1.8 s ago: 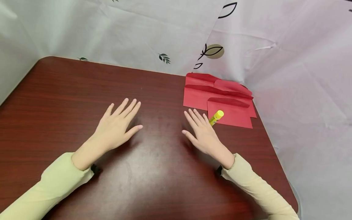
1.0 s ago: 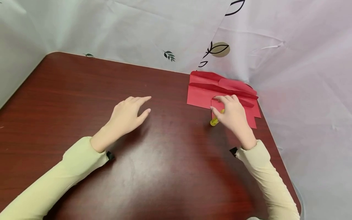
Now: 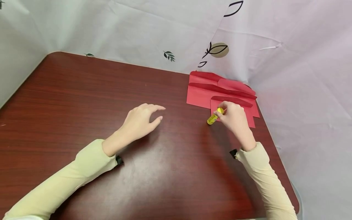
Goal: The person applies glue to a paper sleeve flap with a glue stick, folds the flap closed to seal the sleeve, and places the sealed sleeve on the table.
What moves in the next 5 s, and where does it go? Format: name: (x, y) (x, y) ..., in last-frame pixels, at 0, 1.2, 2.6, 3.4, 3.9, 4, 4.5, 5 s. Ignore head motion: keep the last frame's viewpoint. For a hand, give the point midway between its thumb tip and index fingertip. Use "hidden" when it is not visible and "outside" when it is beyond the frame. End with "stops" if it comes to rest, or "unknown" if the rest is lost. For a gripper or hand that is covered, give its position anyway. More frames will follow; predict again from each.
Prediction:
yellow glue stick: (213, 118) (175, 116) (172, 118) (174, 122) (174, 124) (174, 123) (176, 126) (174, 127)
yellow glue stick cap: (220, 112) (187, 110) (184, 116) (186, 119) (188, 121) (188, 120) (191, 119) (191, 122)
left hand: (159, 113) (177, 115) (171, 119) (173, 119) (175, 123) (174, 122) (176, 120) (178, 128)
right hand: (216, 111) (181, 109) (178, 116) (179, 120) (180, 120) (181, 117) (184, 114) (187, 117)

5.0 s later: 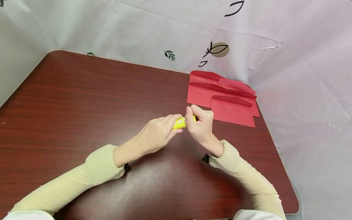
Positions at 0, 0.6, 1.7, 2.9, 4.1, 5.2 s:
yellow glue stick: (178, 123) (177, 125) (172, 136) (168, 129) (169, 130) (169, 126)
yellow glue stick cap: (193, 120) (193, 121) (188, 134) (184, 129) (186, 129) (188, 126)
left hand: (179, 126) (179, 128) (174, 137) (168, 131) (170, 132) (172, 128)
right hand: (189, 115) (185, 117) (180, 141) (179, 136) (178, 132) (181, 129)

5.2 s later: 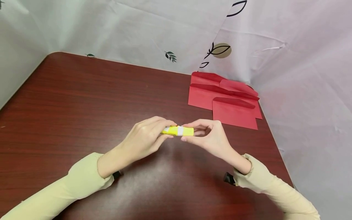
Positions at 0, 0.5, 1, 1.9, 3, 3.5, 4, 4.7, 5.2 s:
yellow glue stick: (169, 130) (170, 131) (171, 134) (167, 127) (174, 124) (177, 124) (178, 119) (178, 115) (179, 122)
yellow glue stick cap: (189, 131) (190, 133) (191, 136) (198, 131) (207, 143) (208, 142) hidden hidden hidden
left hand: (172, 133) (173, 132) (173, 135) (166, 129) (175, 125) (177, 125) (175, 119) (175, 114) (178, 121)
right hand: (181, 133) (183, 135) (184, 139) (191, 133) (202, 144) (195, 136) (180, 130) (181, 127) (179, 135)

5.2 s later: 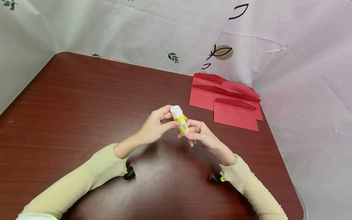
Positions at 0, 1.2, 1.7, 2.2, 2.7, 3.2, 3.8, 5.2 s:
yellow glue stick: (180, 120) (181, 119) (180, 113) (179, 117) (179, 113) (178, 116) (185, 116) (201, 136)
left hand: (179, 120) (180, 119) (178, 112) (179, 117) (178, 113) (178, 116) (184, 117) (206, 105)
right hand: (181, 133) (184, 127) (183, 123) (183, 124) (185, 122) (183, 124) (187, 124) (207, 143)

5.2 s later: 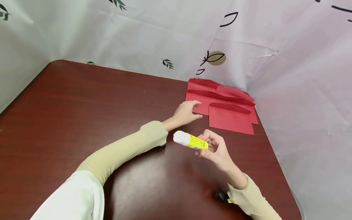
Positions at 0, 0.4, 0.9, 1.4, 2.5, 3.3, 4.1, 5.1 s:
yellow glue stick: (192, 141) (199, 142) (206, 140) (205, 138) (201, 130) (196, 128) (197, 125) (195, 126)
red paper envelope: (231, 119) (231, 119) (232, 118) (231, 116) (187, 110) (163, 130) (162, 136) (163, 134)
left hand: (200, 110) (209, 105) (210, 103) (210, 101) (161, 88) (135, 111) (135, 119) (149, 151)
right hand: (198, 148) (206, 149) (213, 146) (213, 145) (208, 136) (203, 133) (205, 126) (199, 119)

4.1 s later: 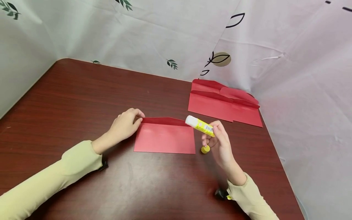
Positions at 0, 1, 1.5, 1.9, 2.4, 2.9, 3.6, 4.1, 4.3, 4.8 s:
yellow glue stick: (201, 126) (199, 127) (197, 119) (195, 124) (194, 124) (189, 123) (185, 123) (180, 121) (178, 122) (163, 120)
left hand: (139, 119) (152, 151) (154, 152) unknown
right hand: (210, 128) (203, 121) (193, 116) (191, 122) (191, 123) (186, 122) (180, 121) (175, 120) (173, 120) (158, 119)

